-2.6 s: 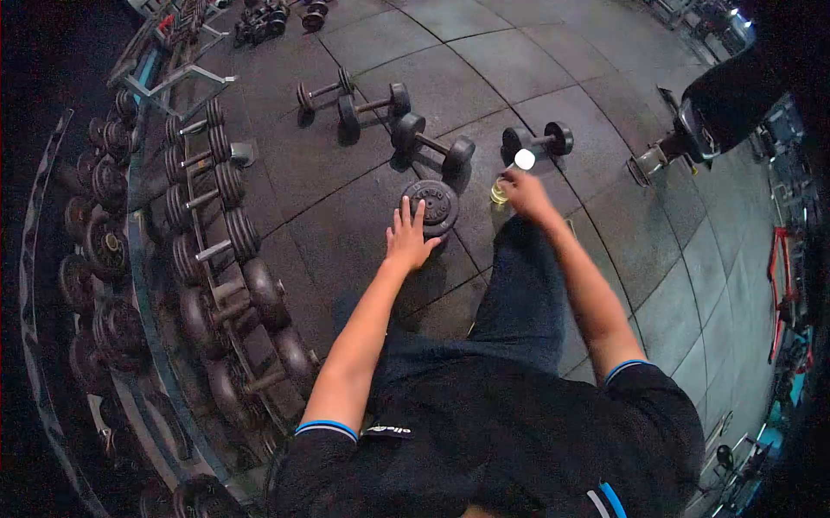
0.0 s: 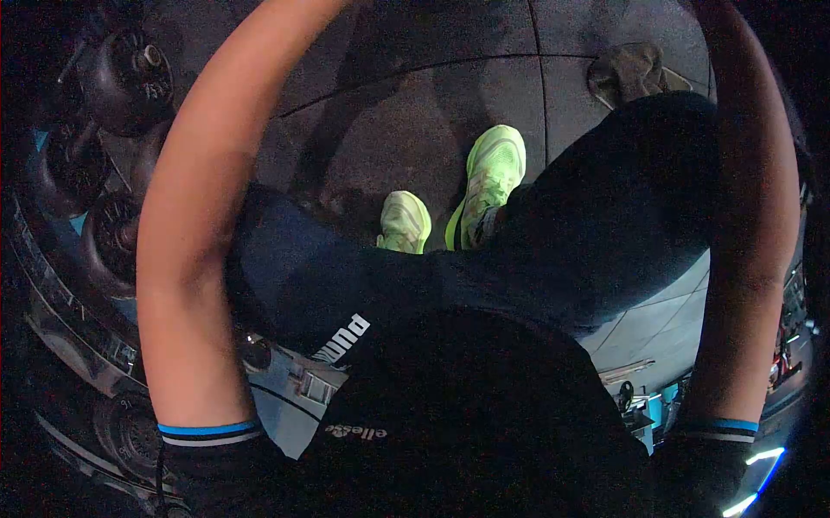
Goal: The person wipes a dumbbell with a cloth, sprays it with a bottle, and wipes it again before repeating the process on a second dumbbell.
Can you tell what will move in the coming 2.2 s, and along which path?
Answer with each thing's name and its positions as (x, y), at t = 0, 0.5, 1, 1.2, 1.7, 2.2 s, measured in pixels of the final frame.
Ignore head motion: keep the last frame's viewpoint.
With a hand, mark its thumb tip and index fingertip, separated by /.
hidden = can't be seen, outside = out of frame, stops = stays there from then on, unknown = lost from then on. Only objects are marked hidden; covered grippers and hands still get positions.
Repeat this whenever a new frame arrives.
black plate dumbbell: hidden hidden outside (476, 4) (552, 44) (527, 52)

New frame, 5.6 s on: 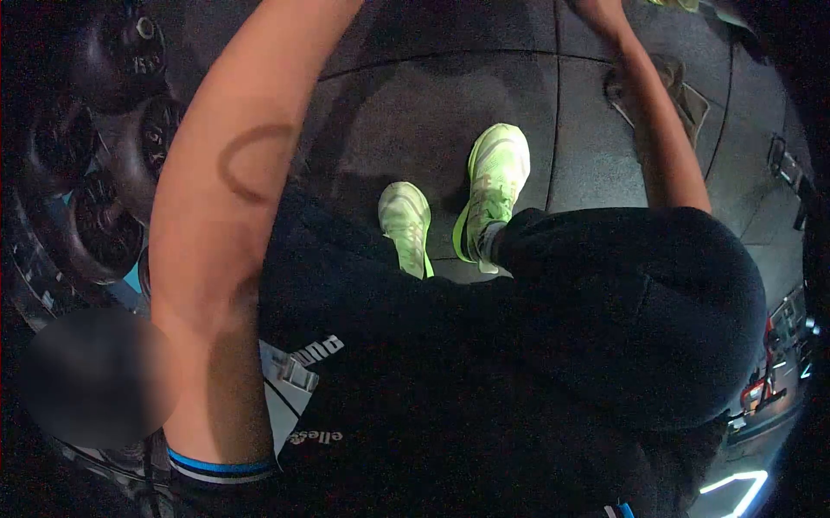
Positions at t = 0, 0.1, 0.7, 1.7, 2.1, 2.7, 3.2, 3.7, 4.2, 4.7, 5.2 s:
dark olive cloth: (668, 101) (668, 101) (668, 101) (668, 101) (668, 101) (668, 101) (668, 101) (668, 101) (664, 147) (747, 247) (690, 292)
white-capped spray bottle of yellow liquid: hidden hidden (730, 31) (728, 28) (747, 57) (706, 178) (684, 138) (728, 40) (719, 35) stops

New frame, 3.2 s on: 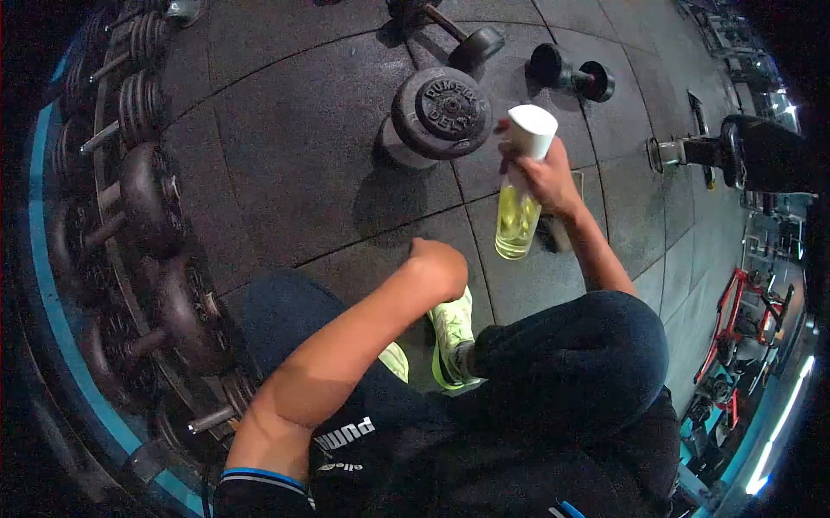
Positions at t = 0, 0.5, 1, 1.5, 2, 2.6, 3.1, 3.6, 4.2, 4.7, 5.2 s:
dark olive cloth: (555, 228) (555, 228) (548, 209) (568, 211) (551, 241) (561, 121) (454, 88) (450, 85) (458, 91) (464, 86) (456, 87)
white-capped spray bottle of yellow liquid: (523, 185) (544, 109) stops
left hand: (442, 283)/(437, 276) (428, 250)/(414, 240) (416, 251)/(404, 237) (541, 230)/(514, 167) (500, 220)/(499, 170) (470, 181)/(434, 174) (391, 104)/(375, 87) (408, 97)/(399, 87) (399, 68)/(368, 35) (450, 145)/(433, 67) (448, 145)/(429, 67)
right hand: (513, 152)/(508, 125) (545, 92)/(567, 70) (534, 180)/(548, 162) (575, 188)/(559, 171) (546, 172)/(545, 153) (529, 53)/(545, 28) (438, 122)/(463, 63) (450, 144)/(461, 91) (460, 123)/(481, 78) (459, 101)/(474, 66) (445, 88)/(459, 58)

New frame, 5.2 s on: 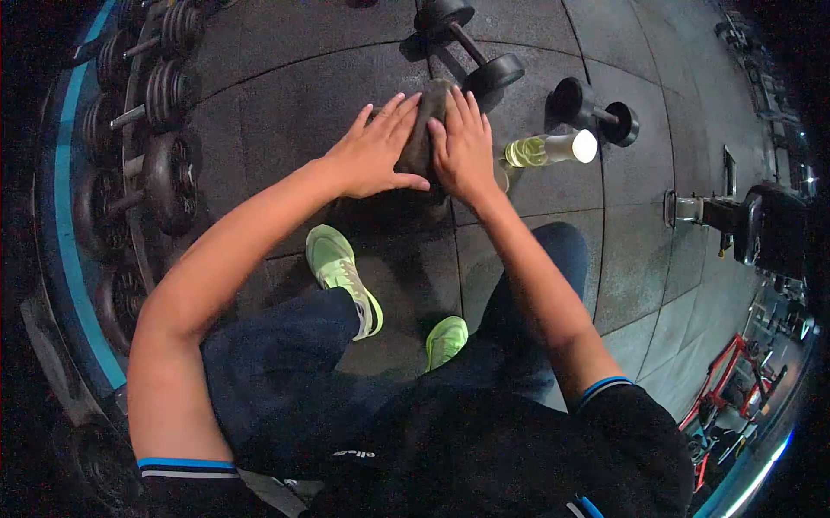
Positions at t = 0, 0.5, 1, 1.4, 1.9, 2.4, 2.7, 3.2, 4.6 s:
dark olive cloth: (423, 140) (425, 136) (419, 139) (424, 136) (433, 130) (433, 128) (430, 121) (436, 138) (401, 123)
left hand: (423, 184)/(418, 104) (418, 185)/(419, 104) (417, 194)/(417, 102) (416, 191)/(424, 99) (411, 186)/(426, 95) (408, 181)/(420, 97) (405, 183)/(416, 98) (400, 187)/(420, 94) (389, 205)/(393, 182)
right hand: (431, 127)/(454, 95) (423, 144)/(446, 110) (415, 133)/(443, 92) (430, 125)/(453, 93) (422, 141)/(462, 97) (404, 178)/(435, 136) (390, 156)/(436, 106) (417, 169)/(456, 122) (401, 136)/(423, 99)

